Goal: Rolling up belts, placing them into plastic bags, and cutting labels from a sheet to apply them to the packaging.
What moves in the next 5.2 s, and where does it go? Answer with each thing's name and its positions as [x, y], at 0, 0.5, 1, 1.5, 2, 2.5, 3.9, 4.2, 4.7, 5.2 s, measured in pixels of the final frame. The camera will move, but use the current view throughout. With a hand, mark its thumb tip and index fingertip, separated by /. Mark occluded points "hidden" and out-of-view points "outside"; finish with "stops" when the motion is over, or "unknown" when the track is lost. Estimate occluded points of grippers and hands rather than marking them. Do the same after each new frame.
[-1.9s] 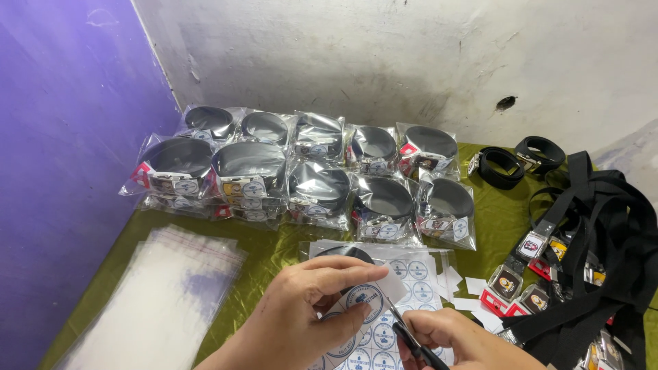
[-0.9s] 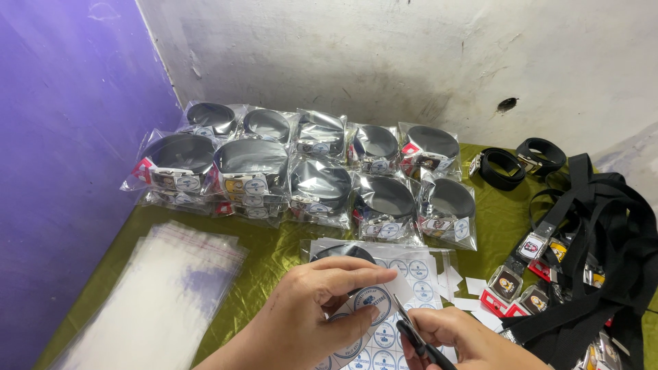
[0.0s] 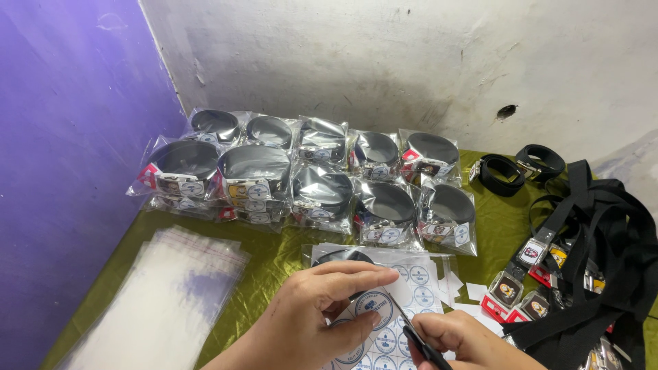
black-handled scissors: [413, 334] [414, 334] [412, 334] [412, 333] [420, 316] [464, 294] [404, 331] stops
strip of round labels: [365, 319] [369, 324] [370, 328] [371, 327] [369, 321] [383, 326] [354, 302] [361, 309] [365, 314] [364, 314]
single round logo label: hidden hidden hidden hidden hidden [415, 305] [391, 274] [399, 282] [404, 288] [405, 287]
left hand: [369, 326]/[393, 282] [371, 333]/[399, 285] [376, 340]/[405, 289] [378, 339]/[407, 283] [376, 333]/[401, 278] [393, 342]/[408, 285] [357, 318]/[379, 273] [360, 326]/[391, 282] [367, 330]/[395, 284] [368, 329]/[395, 283]
right hand: [418, 363]/[428, 360] [415, 361]/[426, 361] [414, 363]/[425, 358] [413, 366]/[429, 360] [422, 350]/[425, 342] [430, 309]/[430, 308] [407, 357]/[402, 355] [413, 364]/[405, 362] stops

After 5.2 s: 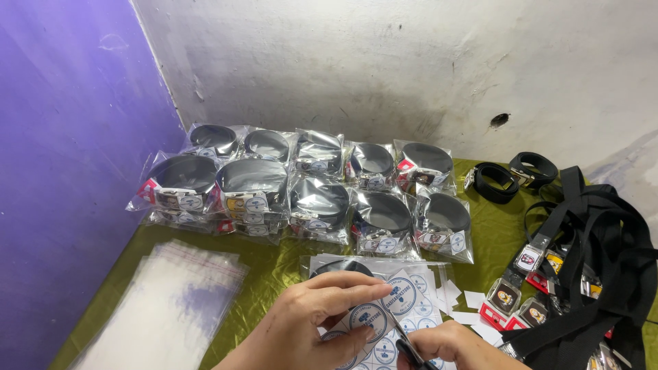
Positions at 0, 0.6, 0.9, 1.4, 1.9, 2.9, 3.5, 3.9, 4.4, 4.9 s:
black-handled scissors: [404, 343] [408, 342] [408, 343] [408, 344] [409, 343] [434, 306] outside [412, 369] stops
strip of round labels: [361, 324] [361, 324] [360, 326] [365, 334] [369, 337] [358, 316] [409, 347] outside hidden hidden
single round logo label: [400, 296] [398, 295] [397, 297] [402, 304] [406, 306] [390, 283] [446, 333] [433, 352] [450, 283] [411, 291]
clear bag with rolled black belt and red tag: [342, 267] [342, 267] [342, 267] [342, 267] [342, 267] [342, 267] [342, 267] [342, 267] [349, 291] [346, 291]
left hand: [365, 339]/[390, 293] [363, 338]/[389, 295] [363, 341]/[390, 294] [371, 348]/[396, 301] [375, 352]/[399, 305] [365, 329]/[385, 278] [407, 363]/[441, 325] outside/[436, 346] [350, 328]/[320, 260] [342, 333]/[329, 266]
right hand: outside [423, 369]/outside [419, 366]/[425, 369] [421, 368]/outside [422, 365]/[433, 369] [437, 332]/[439, 312] outside/[431, 356] [436, 354]/[426, 339] [461, 287]/[454, 282] [423, 291]/[413, 286]

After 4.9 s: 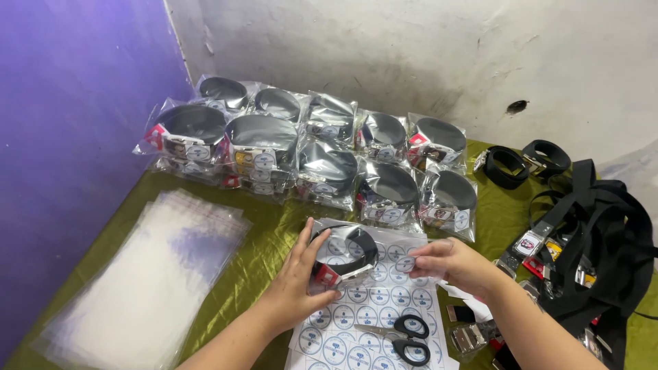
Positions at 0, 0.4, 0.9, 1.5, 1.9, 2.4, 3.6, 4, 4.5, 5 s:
single round logo label: [407, 263] [381, 279] [374, 280] [367, 283] [366, 284] [368, 281] hidden hidden hidden hidden
clear bag with rolled black belt and red tag: [344, 256] [344, 255] [345, 255] [346, 256] [346, 256] [349, 255] [344, 276] [339, 279] [369, 247] [365, 255]
left hand: [336, 296]/[329, 232] [336, 297]/[336, 236] [335, 295]/[338, 239] [336, 296]/[339, 239] [335, 295]/[339, 239] [336, 294]/[339, 239] [356, 234]/[353, 235] [348, 239]/[346, 239] [331, 218]/[337, 215] [330, 231]/[333, 222]
right hand: [419, 265]/[409, 259] [392, 276]/[387, 278] [384, 284]/[376, 282] [377, 287]/[373, 285] [375, 286]/[372, 284] [379, 282]/[371, 281] [400, 298]/[391, 300] [395, 285]/[392, 290] [422, 227]/[423, 231] [414, 236]/[409, 228]

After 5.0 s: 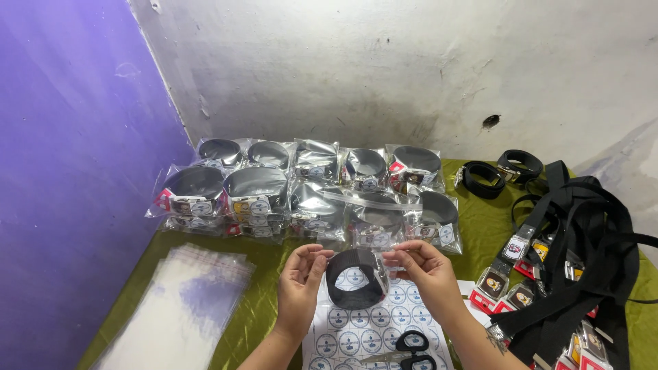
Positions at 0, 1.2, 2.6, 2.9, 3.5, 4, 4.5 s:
clear bag with rolled black belt and red tag: [357, 279] [358, 284] [349, 304] [343, 275] [344, 278] [359, 272] [357, 265]
left hand: [322, 260]/[324, 252] [315, 256]/[321, 256] [317, 259]/[319, 252] [263, 250]/[319, 237] [313, 259]/[340, 255] [323, 261]/[350, 269] [316, 258]/[335, 259]
right hand: [401, 256]/[396, 249] [408, 256]/[410, 237] [405, 270]/[397, 272] [413, 264]/[402, 261] [381, 278]/[369, 272] [387, 271]/[377, 275] [389, 273]/[379, 267]

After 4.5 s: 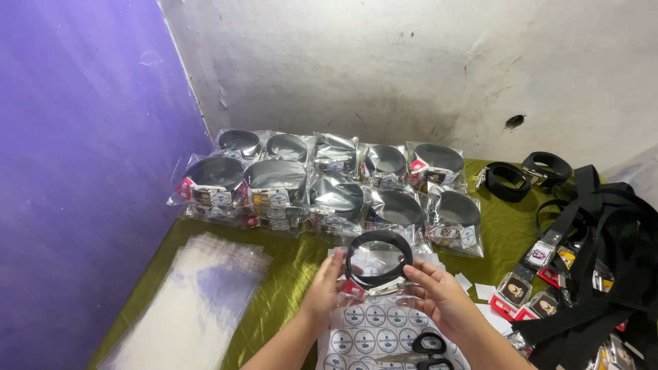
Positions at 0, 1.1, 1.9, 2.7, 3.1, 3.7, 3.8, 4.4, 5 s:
clear bag with rolled black belt and red tag: [377, 262] [341, 184] [336, 183] [346, 189] stops
black belt with white emblem buckle: [539, 254] [539, 254] [539, 254] [543, 255] [545, 255] [545, 252] [544, 254] [556, 265] [443, 289]
left hand: [337, 252]/[355, 255] [320, 243]/[330, 239] [323, 243]/[332, 239] [346, 264]/[346, 252] [383, 325]/[382, 287] [374, 311]/[377, 294] [374, 311]/[378, 294] [375, 310]/[381, 295] [393, 303]/[393, 276]
right hand: [410, 271]/[400, 265] [366, 184]/[367, 182] [337, 195]/[340, 167] [427, 215]/[424, 182] [572, 277]/[555, 258] [543, 260]/[553, 248] [541, 262]/[547, 242] [561, 263]/[573, 241] [477, 291]/[472, 265]

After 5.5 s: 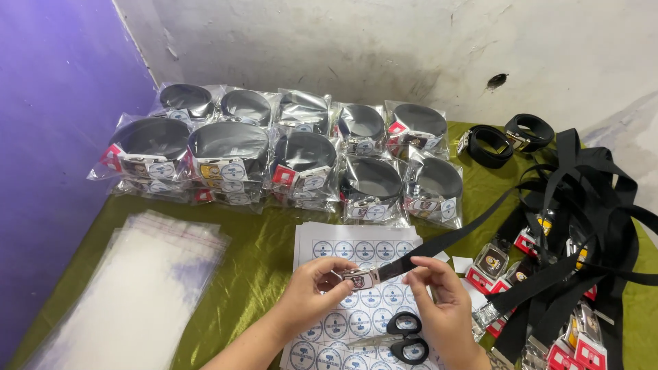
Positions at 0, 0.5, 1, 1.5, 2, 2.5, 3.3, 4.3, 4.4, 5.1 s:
black belt with white emblem buckle: [359, 281] [366, 287] [363, 286] [367, 284] [369, 285] [367, 286] [369, 287] [364, 283] [361, 277] [337, 259]
left hand: [350, 289]/[358, 274] [347, 285]/[362, 274] [344, 279]/[354, 272] [348, 275]/[345, 275] [349, 277]/[346, 278] [349, 276]/[346, 277] [345, 285]/[348, 277] [351, 284]/[348, 272] [348, 278]/[346, 265] [330, 255]/[334, 238]
right hand: [408, 282]/[410, 260] [390, 290]/[386, 271] [390, 295]/[387, 280] [393, 293]/[391, 282] [393, 288]/[389, 287] [393, 289]/[391, 291] [393, 289]/[390, 292] [389, 294]/[387, 295] [385, 297]/[382, 293] [372, 313]/[365, 307]

